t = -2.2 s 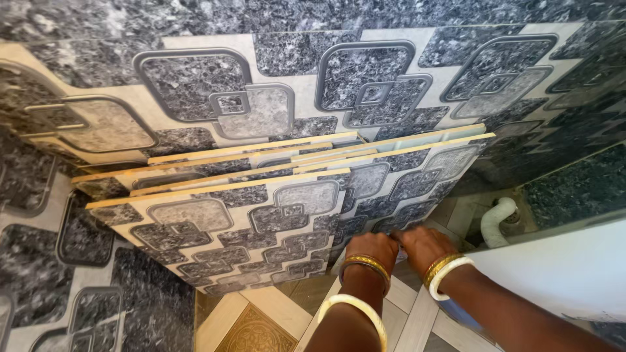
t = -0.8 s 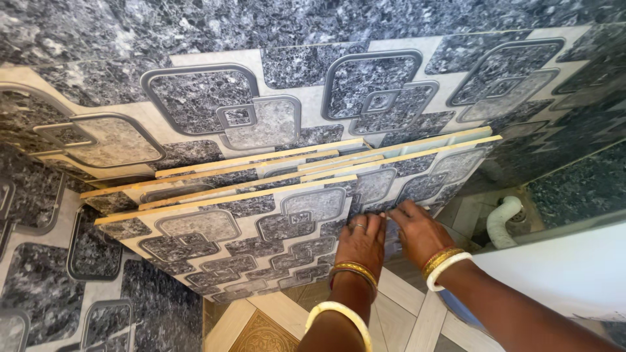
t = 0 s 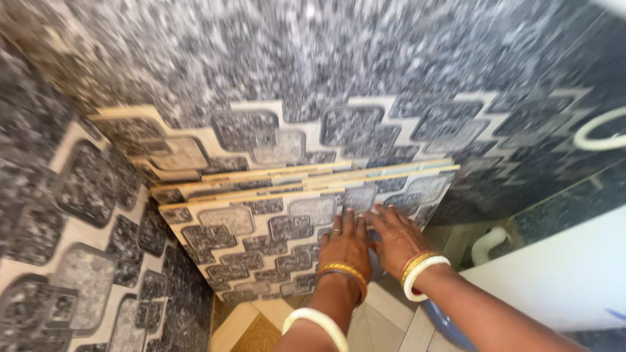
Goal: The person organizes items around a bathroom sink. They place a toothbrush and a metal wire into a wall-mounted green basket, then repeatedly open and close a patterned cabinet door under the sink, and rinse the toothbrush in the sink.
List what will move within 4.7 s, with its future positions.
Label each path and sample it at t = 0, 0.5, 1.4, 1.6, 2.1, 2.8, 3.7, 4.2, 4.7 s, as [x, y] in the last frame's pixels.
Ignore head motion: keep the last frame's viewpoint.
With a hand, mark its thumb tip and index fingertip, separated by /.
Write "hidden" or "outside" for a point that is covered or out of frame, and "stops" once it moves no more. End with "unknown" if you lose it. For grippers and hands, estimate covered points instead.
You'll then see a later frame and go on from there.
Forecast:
left hand: [367, 247]/[360, 213] [414, 155]/[411, 9] unknown
right hand: [375, 244]/[366, 212] [423, 139]/[433, 43] unknown

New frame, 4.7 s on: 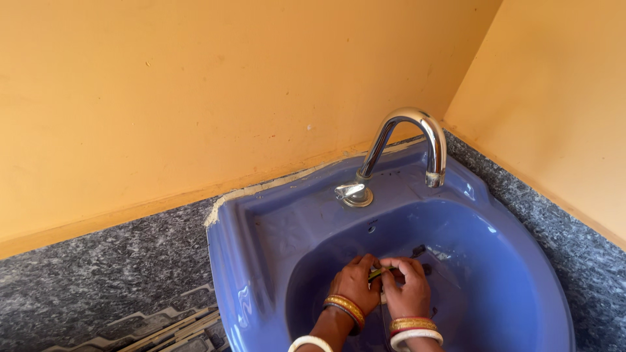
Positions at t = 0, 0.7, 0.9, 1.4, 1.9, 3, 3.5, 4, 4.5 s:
green and black toothbrush: [389, 268] [453, 229] [493, 197] [585, 18] outside outside outside outside outside
left hand: [377, 282]/[376, 266] [434, 252]/[435, 237] [462, 225]/[471, 203] [523, 80]/[525, 61] [542, 34]/[554, 12] outside outside outside outside
right hand: [387, 272]/[384, 265] [441, 231]/[455, 216] [476, 205]/[489, 186] [551, 51]/[560, 23] [561, 14]/outside outside outside outside outside

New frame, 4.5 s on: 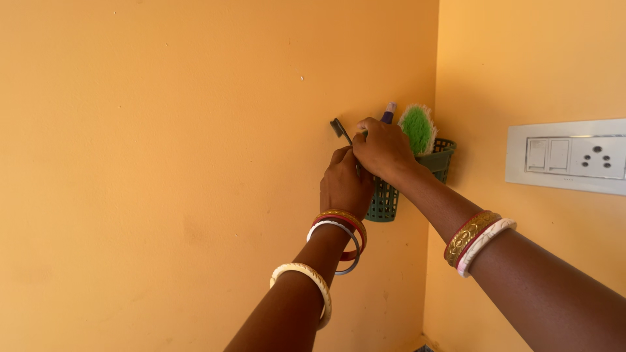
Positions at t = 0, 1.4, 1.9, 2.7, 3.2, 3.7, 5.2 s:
left hand: [365, 162]/[363, 153] outside/[465, 332] outside outside outside outside outside
right hand: [359, 136]/[364, 127] outside/[470, 327] outside outside outside outside outside

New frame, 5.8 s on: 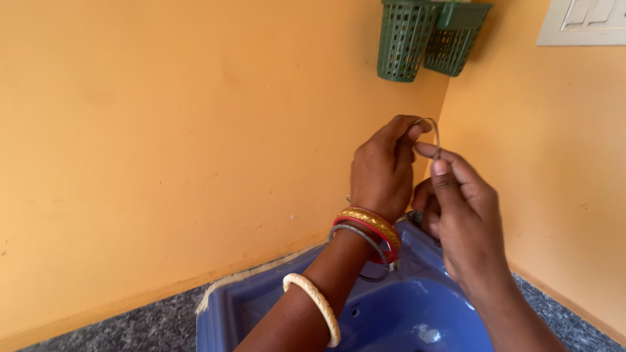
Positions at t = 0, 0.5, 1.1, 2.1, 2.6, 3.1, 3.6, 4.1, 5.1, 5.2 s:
U-shaped metal wire tongue cleaner: [433, 125] [523, 42] outside outside outside outside [508, 24] [496, 55] [492, 49] [490, 45]
green and white scrub brush: hidden outside outside outside outside outside outside outside [467, 1] [465, 0]
purple bottle with pale cap: hidden [413, 8] [413, 8] [413, 8] [413, 8] [413, 8] outside outside [421, 4] [421, 3]
left hand: [410, 131]/[423, 118] [488, 84]/[486, 71] [482, 28]/[479, 13] [460, 2]/outside [459, 12]/outside [455, 43]/outside [449, 41]/outside [451, 42]/[423, 1] [447, 19]/[409, 14] [442, 17]/[411, 15]
right hand: [438, 158]/[414, 144] [506, 70]/[519, 37] [546, 16]/[534, 2] outside outside outside [459, 15]/[463, 21] [450, 42]/[447, 42] [439, 20]/[439, 32] [434, 21]/[438, 34]

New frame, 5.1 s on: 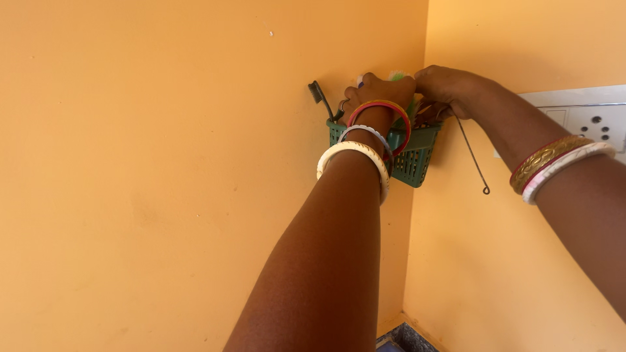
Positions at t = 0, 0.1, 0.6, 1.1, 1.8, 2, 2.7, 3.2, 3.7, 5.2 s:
U-shaped metal wire tongue cleaner: [469, 149] [465, 147] [409, 169] stops
green and white scrub brush: [402, 88] [400, 88] [380, 64] [367, 76] [368, 70] [370, 75] [379, 96] [376, 79] [375, 80] [364, 85]
purple bottle with pale cap: [360, 83] [360, 82] [343, 79] [336, 84] hidden hidden hidden hidden [362, 79] hidden
left hand: [410, 84]/[368, 84] [403, 83]/[370, 83] [376, 71]/[356, 78] [373, 91]/[349, 90] [362, 81]/[339, 77] [364, 83]/[337, 81] [359, 82]/[349, 82] [356, 85]/[338, 72] [362, 30]/[362, 28] [368, 71]/[338, 78]
right hand: [403, 84]/[408, 95] [398, 86]/[407, 98] [377, 70]/[403, 49] [365, 85]/[381, 67] [364, 82]/[398, 49] [364, 84]/[397, 53] [362, 105]/[401, 58] [359, 98]/[397, 34] [371, 68]/[398, 29] [355, 118]/[372, 59]

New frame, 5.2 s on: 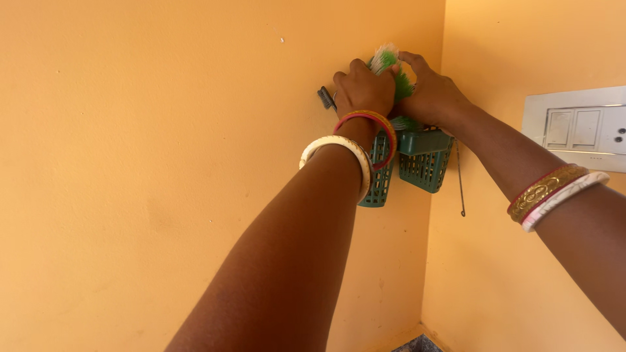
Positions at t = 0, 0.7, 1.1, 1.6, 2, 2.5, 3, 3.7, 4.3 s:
green and white scrub brush: [395, 84] [388, 75] [384, 81] [386, 79] [402, 73] [402, 73] hidden hidden hidden
left hand: [396, 68]/[364, 74] [390, 81]/[368, 79] [385, 87]/[359, 87] [386, 83]/[363, 80] [393, 102]/[368, 70] [408, 208]/[392, 159] outside/[388, 330] outside outside
right hand: [383, 117]/[401, 55] [377, 116]/[406, 55] [381, 115]/[406, 50] [379, 102]/[408, 44] [398, 127]/[434, 60] [400, 236]/[410, 164] outside/[424, 336] outside outside

